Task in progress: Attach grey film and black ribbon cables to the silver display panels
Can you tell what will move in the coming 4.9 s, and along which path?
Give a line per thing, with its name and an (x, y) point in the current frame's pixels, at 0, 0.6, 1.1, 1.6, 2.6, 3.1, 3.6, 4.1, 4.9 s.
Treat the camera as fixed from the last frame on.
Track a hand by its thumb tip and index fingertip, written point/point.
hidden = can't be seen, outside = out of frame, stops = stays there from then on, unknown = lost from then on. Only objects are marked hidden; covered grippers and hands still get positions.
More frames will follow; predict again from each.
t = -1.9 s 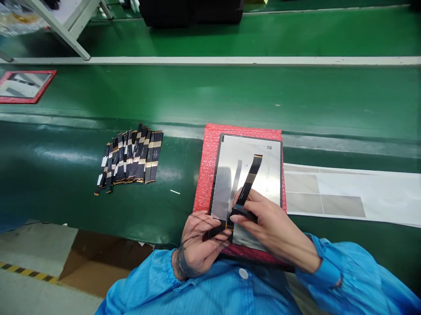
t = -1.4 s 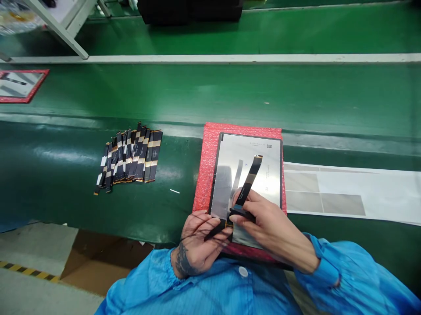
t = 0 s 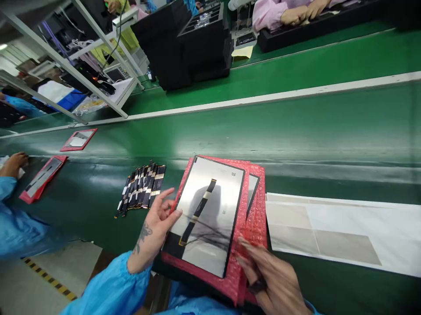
silver display panel on red bubble wrap: (206, 215) (190, 142) (140, 138) stops
black ribbon cable: (198, 211) (185, 136) (126, 145) stops
black tweezers: (258, 284) (274, 270) (278, 255) (398, 314) (363, 236) (365, 239) (369, 251) outside outside
silver display panel on red bubble wrap: (252, 192) (252, 192) (252, 192) (219, 220) stops
grey film patch: (347, 248) (347, 248) (347, 248) (347, 248) hidden hidden hidden (281, 276) (243, 276)
left hand: (185, 205)/(174, 188) (177, 126)/(182, 123) (184, 134)/(185, 132) (185, 223)/(182, 199) (302, 266)/(314, 237) (300, 269)/(313, 241) unknown
right hand: (248, 263)/(242, 236) (259, 254)/(262, 232) (263, 243)/(257, 228) (385, 281)/(334, 269) (341, 229)/(348, 229) (340, 229)/(349, 230) (332, 241)/(342, 240) outside outside

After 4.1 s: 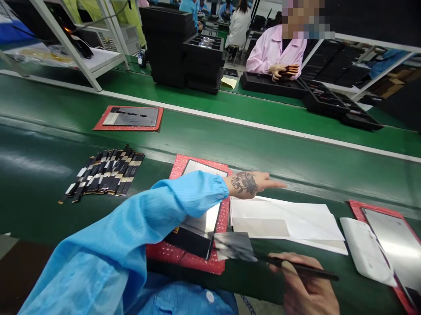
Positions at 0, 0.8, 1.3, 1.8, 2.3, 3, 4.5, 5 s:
black tweezers: (297, 267) (266, 274) (239, 267) (238, 264) (237, 264) (238, 265) hidden hidden
grey film patch: (235, 246) (206, 247) (194, 241) stops
left hand: (259, 186)/(275, 185) (201, 247)/(188, 246) (179, 237)/(170, 243) (176, 235)/(170, 244) (175, 235)/(170, 244) (175, 234)/(169, 242) (147, 209)/(142, 192) (114, 182)/(105, 189)
right hand: (281, 259)/(288, 258) (247, 267)/(259, 262) (226, 261)/(231, 259) (225, 258)/(228, 256) stops

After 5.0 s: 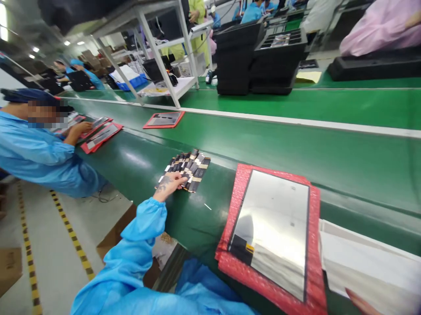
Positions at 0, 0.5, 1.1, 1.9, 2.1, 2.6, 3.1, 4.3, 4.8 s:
black tweezers: hidden outside (305, 249) (267, 245) (267, 245) (265, 246) (265, 244) hidden hidden
silver display panel on red bubble wrap: (272, 229) (272, 229) (272, 229) (270, 216) (271, 215) (271, 216) (272, 213) (265, 206) (251, 134)
grey film patch: (279, 271) (279, 271) (279, 271) (262, 253) (262, 252) (262, 256) (262, 252) (250, 239) (228, 132)
black ribbon cable: hidden (212, 185) (298, 223) (271, 215) (270, 216) (270, 216) (267, 212) (251, 197) (249, 127)
left hand: (187, 179)/(182, 184) (202, 200)/(198, 206) (246, 241)/(247, 224) (240, 254)/(245, 252) (242, 255)/(247, 253) (238, 257)/(241, 253) (241, 258)/(249, 248) (231, 198)/(228, 192) (243, 118)/(245, 116)

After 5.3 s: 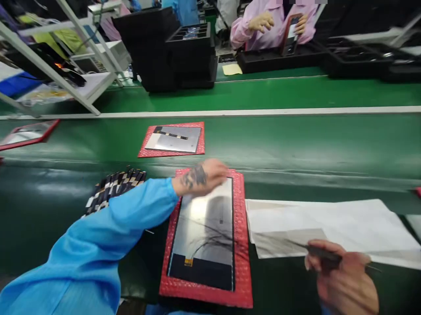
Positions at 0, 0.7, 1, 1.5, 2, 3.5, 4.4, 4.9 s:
black tweezers: hidden (343, 253) (332, 246) (328, 242) outside (269, 295) stops
grey film patch: (276, 244) (276, 244) (276, 244) (300, 230) (271, 314) (211, 272) stops
left hand: (227, 178)/(229, 175) (270, 213)/(288, 213) (273, 219)/(292, 220) (277, 219)/(293, 221) (275, 220)/(300, 219) (190, 274)/(186, 284) (191, 272)/(188, 284) (191, 269)/(185, 286)

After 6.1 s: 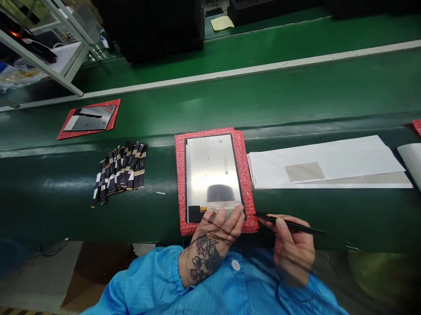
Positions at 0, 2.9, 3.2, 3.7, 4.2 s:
black tweezers: (289, 225) hidden (226, 195) (217, 199) (213, 200)
grey film patch: (224, 209) (212, 212) stops
black ribbon cable: hidden hidden (222, 178) (215, 180) (212, 178)
left hand: (226, 227)/(244, 216) (84, 251)/(97, 255) (187, 220)/(190, 208) (198, 221)/(204, 213) (198, 218)/(203, 218)

